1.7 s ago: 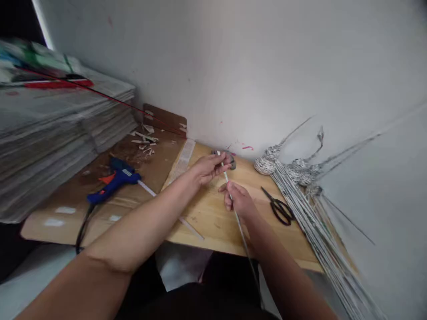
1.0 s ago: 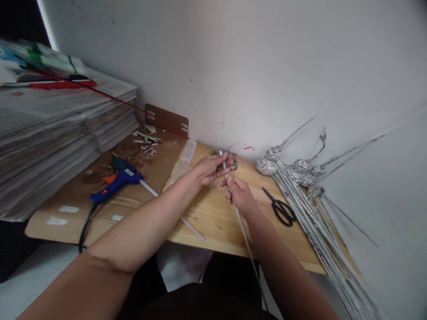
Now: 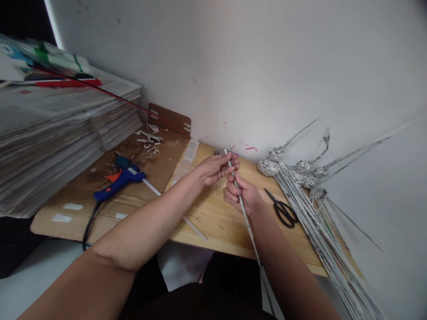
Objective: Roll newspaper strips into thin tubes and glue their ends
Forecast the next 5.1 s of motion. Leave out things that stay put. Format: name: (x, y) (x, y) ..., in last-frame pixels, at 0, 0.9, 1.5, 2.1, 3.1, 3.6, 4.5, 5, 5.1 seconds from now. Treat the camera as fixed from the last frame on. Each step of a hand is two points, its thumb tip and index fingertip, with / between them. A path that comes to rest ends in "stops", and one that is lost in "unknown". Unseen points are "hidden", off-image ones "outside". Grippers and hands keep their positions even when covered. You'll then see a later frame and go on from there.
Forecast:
thin rolled newspaper tube: (249, 227) (246, 228) (239, 227) (243, 225) (248, 227) (246, 230) (250, 226) (245, 228) (242, 226)
left hand: (231, 155)/(235, 157) (227, 152)/(231, 154) (227, 151)/(231, 156) (229, 152)/(231, 157) (225, 150)/(229, 155) stops
right hand: (234, 171)/(228, 182) (231, 177)/(226, 185) (229, 180)/(223, 190) (229, 170)/(221, 177) (232, 177)/(224, 187) (227, 185)/(224, 191) (234, 181)/(224, 191) stops

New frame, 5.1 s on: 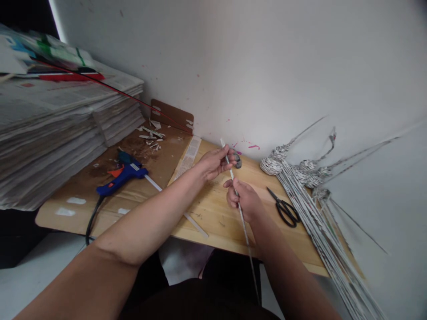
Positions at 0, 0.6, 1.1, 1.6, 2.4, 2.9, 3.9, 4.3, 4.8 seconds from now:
thin rolled newspaper tube: (244, 224) (246, 224) (248, 225) (247, 223) (246, 224) (270, 238) (209, 277) outside outside
left hand: (227, 147)/(232, 152) (226, 146)/(232, 152) (226, 147)/(231, 152) (227, 147)/(232, 153) (228, 148)/(234, 155) (246, 152)/(251, 161) (205, 249)/(207, 256) (190, 262)/(194, 265) (182, 262)/(184, 264)
right hand: (234, 177)/(226, 185) (234, 177)/(226, 185) (233, 175)/(229, 183) (234, 170)/(226, 182) (232, 174)/(227, 183) (252, 183)/(243, 196) (213, 291)/(206, 287) (199, 284)/(195, 305) (187, 285)/(184, 312)

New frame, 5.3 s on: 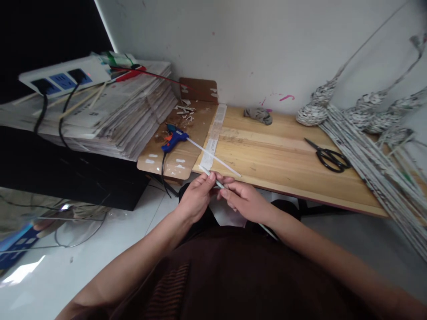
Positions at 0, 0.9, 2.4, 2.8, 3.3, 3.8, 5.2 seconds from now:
thin rolled newspaper tube: (260, 225) (239, 209) (231, 212) (239, 217) (226, 206) (206, 185) (206, 202)
left hand: (217, 173)/(221, 179) (211, 175)/(217, 179) (200, 175)/(205, 177) (199, 174)/(205, 177) (201, 176)/(208, 175) (199, 175)/(206, 176) (181, 173)/(180, 176)
right hand: (222, 189)/(220, 199) (216, 181)/(217, 195) (206, 188)/(208, 201) (205, 190)/(207, 196) (207, 184)/(209, 200) (206, 188)/(208, 199) (180, 160)/(183, 166)

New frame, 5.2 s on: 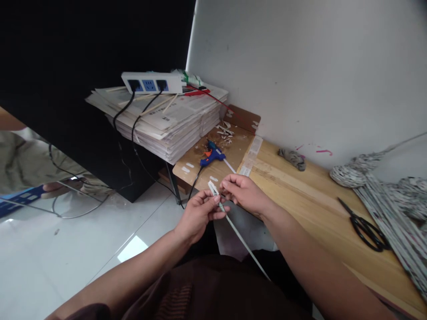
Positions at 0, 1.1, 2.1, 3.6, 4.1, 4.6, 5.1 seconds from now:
thin rolled newspaper tube: (240, 236) (242, 249) (260, 247) (264, 241) (262, 239) stops
blue hot glue gun: (214, 155) (220, 159) (265, 177) (283, 200) stops
left hand: (222, 196)/(216, 197) (214, 200)/(209, 200) (231, 201)/(223, 198) (248, 191)/(240, 187) (245, 192)/(241, 187) stops
right hand: (222, 183)/(222, 188) (217, 168)/(223, 171) (267, 193)/(258, 188) (273, 214)/(263, 211) (273, 215)/(264, 215) (271, 215)/(263, 216) (272, 215)/(269, 227)

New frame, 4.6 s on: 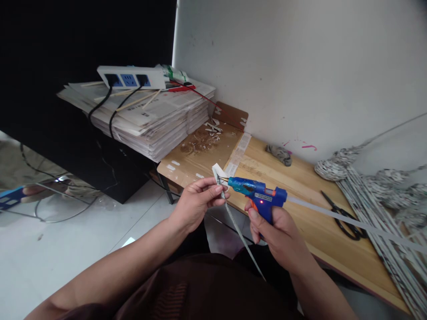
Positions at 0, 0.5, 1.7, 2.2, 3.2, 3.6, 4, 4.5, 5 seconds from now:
thin rolled newspaper tube: (239, 233) (238, 233) (236, 233) (236, 233) (233, 232) (229, 230) (225, 227) (223, 225) (220, 222)
blue hot glue gun: (261, 195) (261, 196) (258, 196) (258, 197) (251, 196) (249, 196) (255, 191) (241, 192) (235, 187)
left hand: (224, 187)/(223, 183) (222, 187)/(222, 183) (221, 189)/(221, 184) (221, 189)/(220, 185) (217, 187)/(215, 183) (213, 186)/(211, 182) (209, 184)/(207, 180) stops
right hand: (249, 209)/(243, 211) (249, 208)/(248, 221) stops

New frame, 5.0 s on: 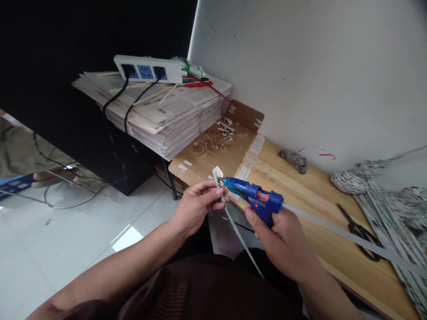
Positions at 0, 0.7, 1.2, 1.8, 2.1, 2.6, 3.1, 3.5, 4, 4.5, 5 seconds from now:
thin rolled newspaper tube: (238, 234) (238, 233) (238, 234) (229, 238) (231, 237) (240, 243) (236, 232) (248, 202) (268, 222) (267, 222) (265, 230)
blue hot glue gun: (258, 198) (255, 198) (257, 196) (225, 150) (222, 150) (222, 153) (219, 156) stops
left hand: (224, 190)/(222, 186) (225, 193)/(223, 187) (224, 193)/(221, 187) (203, 189)/(198, 186) (206, 189)/(201, 186) (214, 191)/(208, 188) (217, 186)/(211, 183) (240, 189)/(237, 189) (257, 203)/(255, 199) (257, 210)/(256, 203) (257, 211)/(253, 208)
right hand: (249, 212)/(245, 214) (248, 211)/(243, 200) (250, 207)/(246, 197) (225, 147)/(218, 154) (225, 146)/(214, 155) (220, 159)/(218, 154) (221, 163)/(220, 163) (247, 206)/(243, 206) (268, 224)/(265, 229) (269, 224)/(261, 228) (263, 225)/(254, 234)

